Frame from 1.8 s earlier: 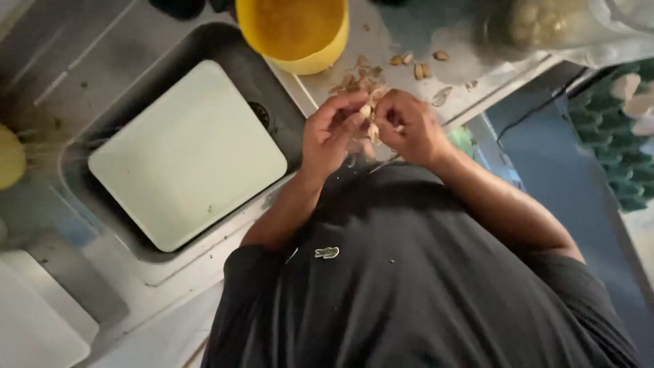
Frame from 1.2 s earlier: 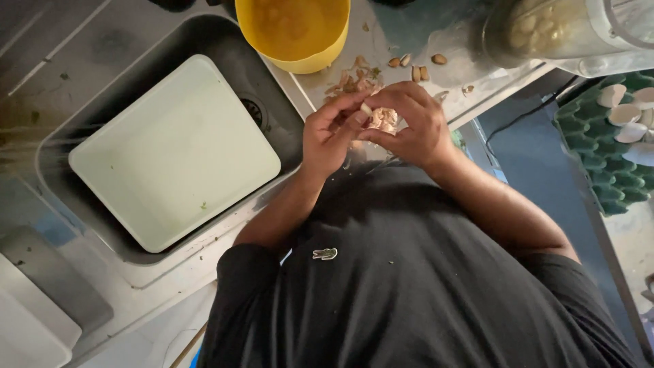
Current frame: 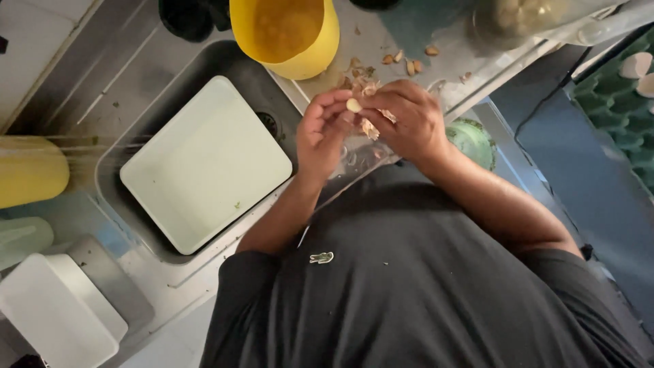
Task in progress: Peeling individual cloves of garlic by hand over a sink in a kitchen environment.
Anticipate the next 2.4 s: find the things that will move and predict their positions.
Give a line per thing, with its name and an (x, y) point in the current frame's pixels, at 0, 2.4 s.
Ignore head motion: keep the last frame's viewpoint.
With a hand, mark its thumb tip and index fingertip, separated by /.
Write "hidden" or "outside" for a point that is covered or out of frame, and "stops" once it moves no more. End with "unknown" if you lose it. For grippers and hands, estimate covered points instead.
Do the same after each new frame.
left hand: (349, 112)/(347, 93) outside
right hand: (362, 106)/(364, 100) (357, 94)/(355, 77)

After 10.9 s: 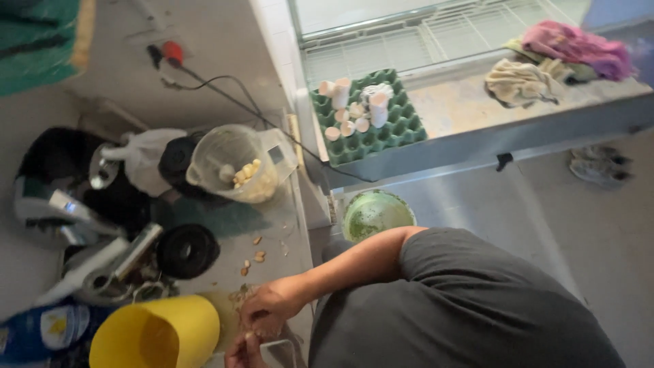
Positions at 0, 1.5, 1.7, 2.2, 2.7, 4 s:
garlic clove: hidden (252, 331) (255, 327) (258, 327) (235, 343) (233, 345)
left hand: (248, 336)/(244, 336) (256, 333)/(246, 332) (256, 331)/(251, 326) (263, 329)/(256, 325) (235, 349)/(229, 344) (232, 348)/(220, 346)
right hand: (252, 330)/(251, 329) (256, 335)/(246, 328) (256, 329)/(253, 323) (256, 318)/(262, 315) (254, 331)/(243, 323) (237, 335)/(242, 335)

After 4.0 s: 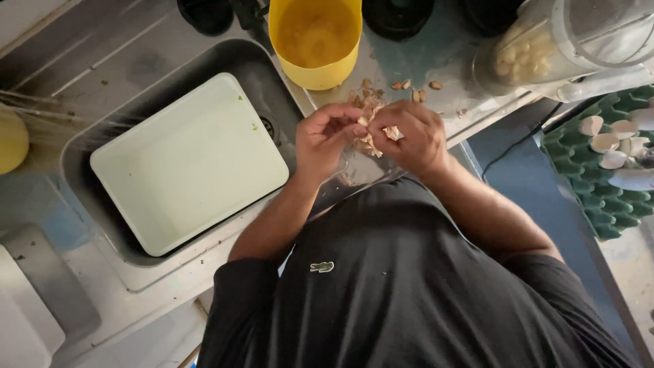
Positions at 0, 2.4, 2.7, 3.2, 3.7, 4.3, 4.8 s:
garlic clove: (435, 85) hidden (420, 98) (387, 106) (386, 111) (378, 104) (382, 107)
left hand: (364, 124)/(360, 109) (490, 23)/(492, 36) (416, 100)/(418, 94) (384, 109)/(383, 102) (381, 111)/(382, 111) (369, 106)/(369, 100) (378, 110)/(380, 106)
right hand: (371, 121)/(374, 127) (437, 94)/(440, 90) (419, 100)/(424, 101) (390, 106)/(394, 105) (392, 108)/(393, 110) (390, 119)/(391, 123) (385, 109)/(389, 107)

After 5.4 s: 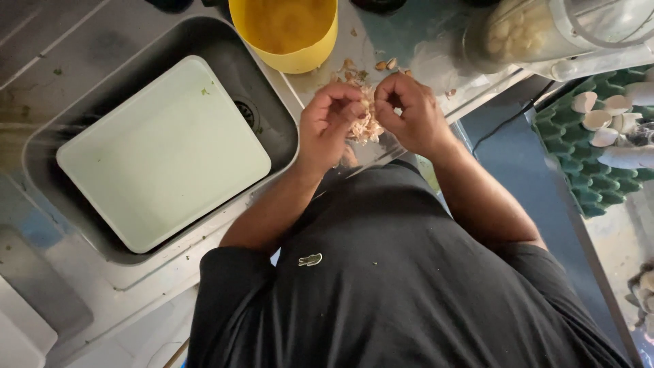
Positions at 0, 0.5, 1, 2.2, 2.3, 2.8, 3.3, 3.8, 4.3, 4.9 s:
garlic clove: (366, 101) (364, 94) (368, 105) (366, 104) (366, 105) (363, 106) (364, 106) (366, 112) (347, 92) (325, 91)
left hand: (360, 102)/(360, 92) (358, 97)/(360, 86) (361, 110)/(360, 95) (361, 106)/(362, 101) (361, 107)/(362, 103) (360, 110)/(361, 100) (360, 108)/(364, 102) (362, 114)/(366, 105) (340, 94)/(346, 79) (325, 96)/(322, 83)
right hand: (380, 99)/(381, 103) (371, 97)/(376, 90) (377, 103)/(376, 109) (364, 109)/(369, 103) (368, 106)/(371, 105) (382, 106)/(381, 107) (373, 101)/(369, 102) (382, 107)/(376, 112) (386, 108)/(377, 112) (373, 108)/(359, 103)

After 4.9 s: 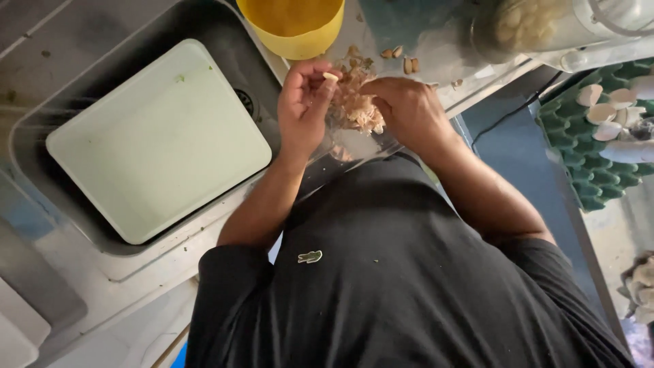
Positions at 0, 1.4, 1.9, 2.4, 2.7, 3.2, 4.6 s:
garlic clove: (415, 64) (415, 64) (415, 64) (415, 64) (415, 64) (415, 64) (367, 85)
left hand: (330, 82)/(327, 68) (304, 103)/(306, 94) (287, 114)/(293, 111) (294, 103)/(299, 102) (309, 100)/(314, 100) (319, 106)/(323, 104) (352, 84)/(357, 72)
right hand: (378, 96)/(364, 91) (327, 38)/(327, 30) (302, 3)/outside outside outside outside (379, 91)/(381, 82)

